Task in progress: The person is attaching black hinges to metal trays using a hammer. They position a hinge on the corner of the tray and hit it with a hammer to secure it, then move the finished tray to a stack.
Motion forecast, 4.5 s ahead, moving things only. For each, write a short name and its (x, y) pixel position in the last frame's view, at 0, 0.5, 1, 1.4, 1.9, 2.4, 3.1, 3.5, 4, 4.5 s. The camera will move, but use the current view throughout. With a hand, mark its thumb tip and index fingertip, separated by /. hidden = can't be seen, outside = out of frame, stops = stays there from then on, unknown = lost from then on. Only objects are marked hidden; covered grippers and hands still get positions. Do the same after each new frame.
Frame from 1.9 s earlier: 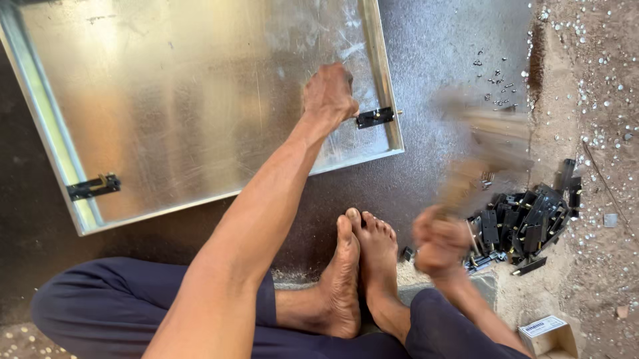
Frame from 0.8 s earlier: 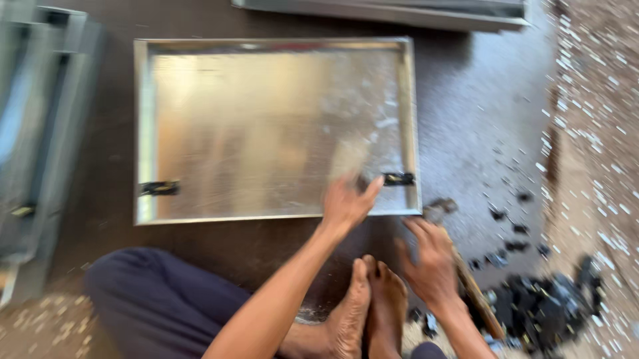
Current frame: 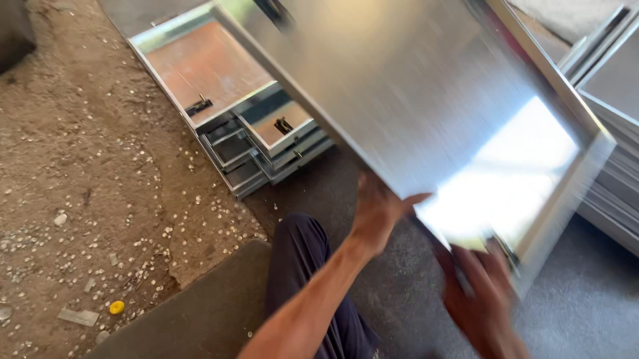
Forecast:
metal tray with two black hinges: (429, 110) (259, 52) (268, 64) (301, 56) hidden hidden hidden hidden hidden hidden
shiny metal tray: (619, 80) (619, 80) (619, 80) (619, 80) outside (554, 236) (435, 222) (439, 254) (474, 250) (474, 250)
black hinge with brass pin: hidden hidden hidden hidden hidden hidden hidden (481, 358) (582, 329) (599, 296)
left hand: (408, 191)/(400, 171) (224, 76)/(226, 72) (309, 129)/(298, 129) (472, 175)/(479, 166) outside (480, 287)/(483, 278) (416, 320)/(406, 301) outside/(440, 342) (518, 311)/(535, 298) (542, 294)/(552, 281)
right hand: (432, 262)/(431, 246) (395, 304)/(390, 295) (421, 322)/(419, 313) outside outside outside outside outside outside outside

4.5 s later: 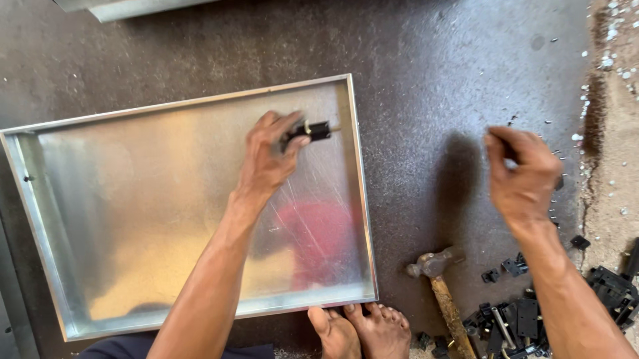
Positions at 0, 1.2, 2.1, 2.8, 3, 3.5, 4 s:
wooden-handled hammer: (447, 309) (447, 309) (424, 182) (545, 183) (576, 224) (594, 234) (458, 214)
black hinge with brass pin: (312, 132) (332, 123) (335, 135) (346, 140) stops
thin steel punch: hidden hidden hidden hidden hidden (455, 232) (353, 102)
left hand: (314, 145)/(309, 119) (336, 135)/(331, 122) (345, 138)/(336, 136) (365, 176)/(365, 153) (473, 323)/(484, 317) (448, 248)/(462, 230) (357, 111)/(358, 94)
right hand: (489, 137)/(490, 132) (378, 186)/(390, 176) (412, 221)/(420, 234) (534, 252)/(516, 270) (568, 278)/(544, 297) (577, 284)/(555, 302) (467, 257)/(462, 285)

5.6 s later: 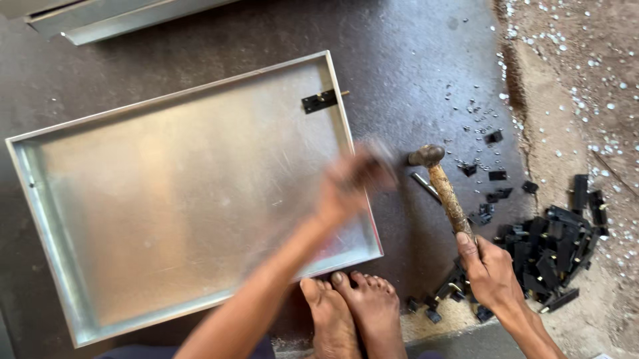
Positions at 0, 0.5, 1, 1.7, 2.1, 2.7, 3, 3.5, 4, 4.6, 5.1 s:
shiny metal tray: (200, 199) (200, 199) (200, 199) (200, 199) (200, 199) (200, 199) (202, 186) (167, 212) (168, 146) (213, 199) (207, 204)
wooden-handled hammer: (449, 202) (431, 184) (385, 138) (585, 146) (442, 190) (449, 236) (449, 236) (449, 236) (449, 236) (447, 224) (412, 174)
black hinge with brass pin: (319, 101) (319, 101) (319, 101) (319, 101) (319, 99) (319, 96) (325, 83) (315, 89) (313, 47) (323, 95) (323, 95)
short thick steel punch: (374, 162) (326, 77) (333, 78) (332, 79) (350, 120) (392, 157) stops
left hand: (387, 177)/(392, 154) (326, 90)/(331, 72) (329, 88)/(334, 70) (324, 89)/(331, 70) (323, 111)/(331, 95) (312, 117)/(308, 100) (289, 273)/(274, 260) (257, 298)/(243, 298) (172, 165)/(144, 180) (286, 289)/(274, 289) (316, 97)/(293, 49)
right hand: (461, 233)/(467, 258) (448, 219)/(446, 242) (402, 168)/(409, 196) (461, 154)/(442, 167) (450, 222)/(461, 226) (472, 137)/(478, 130) (423, 142)/(426, 132) (389, 152)/(384, 140) (334, 114)/(332, 94) (451, 250)/(471, 233) (417, 219)/(416, 221)

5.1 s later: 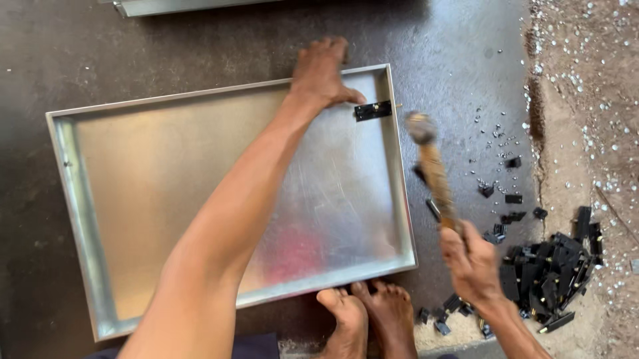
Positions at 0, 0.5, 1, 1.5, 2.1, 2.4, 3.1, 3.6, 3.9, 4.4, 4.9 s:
shiny metal tray: (238, 199) (238, 199) (238, 199) (238, 199) (238, 199) (238, 199) (238, 199) (236, 191) (296, 175) outside (196, 186)
wooden-handled hammer: (439, 187) (425, 173) (399, 169) (434, 170) (419, 158) (400, 163) (459, 152) (441, 175) stops
black hinge with brass pin: (372, 111) (372, 111) (372, 111) (372, 111) (372, 111) (372, 111) (372, 111) (372, 111) (263, 154) outside (70, 266)
left hand: (355, 104)/(339, 54) (358, 111)/(339, 64) (356, 112)/(336, 67) (355, 111)/(338, 63) (355, 112)/(337, 36) (357, 113)/(340, 40) (372, 104)/(346, 77) (315, 269)/(303, 265) (375, 147)/(329, 69) (151, 306)/(126, 259) (301, 227)/(290, 212)
right hand: (447, 231)/(441, 233) (435, 211)/(428, 238) (424, 209)/(421, 235) (434, 208)/(424, 228) (440, 200)/(425, 223) (430, 196)/(427, 219) (467, 194)/(468, 213) (472, 220)/(478, 213) (381, 205)/(392, 179) (318, 247)/(319, 240) (461, 241)/(468, 229)

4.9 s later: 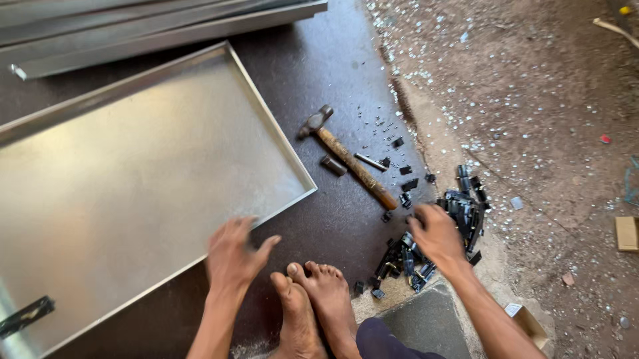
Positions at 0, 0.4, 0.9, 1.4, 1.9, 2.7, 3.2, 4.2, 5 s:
wooden-handled hammer: (351, 162) (351, 162) (351, 162) (351, 162) (351, 162) (351, 162) (350, 155) (342, 199) (382, 231)
black hinge with brass pin: hidden hidden (356, 236) (248, 203) (266, 182) (280, 171) stops
thin steel punch: (370, 162) (370, 162) (370, 162) (370, 162) (370, 162) (370, 162) (370, 162) (370, 162) (263, 146)
left hand: (260, 240)/(247, 229) (269, 251)/(258, 241) (341, 234)/(336, 227) (246, 213)/(239, 191) (260, 191)/(260, 184) (276, 182)/(271, 172) (285, 183)/(270, 174) (279, 180)/(273, 176) (279, 154)/(277, 141)
right hand: (404, 218)/(408, 207) (432, 250)/(444, 233) (372, 240)/(369, 222) (373, 146)/(374, 141) (300, 168)/(293, 162) (298, 178)/(306, 178) (370, 184)/(381, 185) (356, 228)/(362, 244) (400, 262)/(406, 279)

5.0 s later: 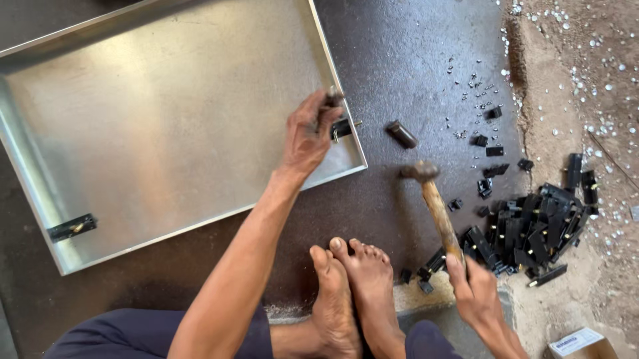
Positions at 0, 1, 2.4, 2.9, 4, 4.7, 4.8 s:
wooden-handled hammer: (441, 221) (403, 168) (431, 190) (394, 165) (436, 257) stops
thin steel punch: (332, 97) (337, 114) (457, 211) (457, 211) (457, 211) hidden hidden
short thick steel punch: (401, 135) (401, 135) (341, 117) (349, 112) (403, 163) hidden hidden
left hand: (345, 110)/(346, 94) (337, 115)/(342, 105) (341, 121)/(345, 102) (342, 121)/(347, 106) (359, 177)/(330, 126) (339, 190)/(315, 140) (327, 196)/(302, 162)
right hand: (453, 260)/(454, 278) (426, 211)/(436, 232) (446, 232)/(440, 250) (415, 207)/(414, 228) (463, 122)/(472, 112) (414, 142)/(417, 138) (424, 168)/(420, 160)

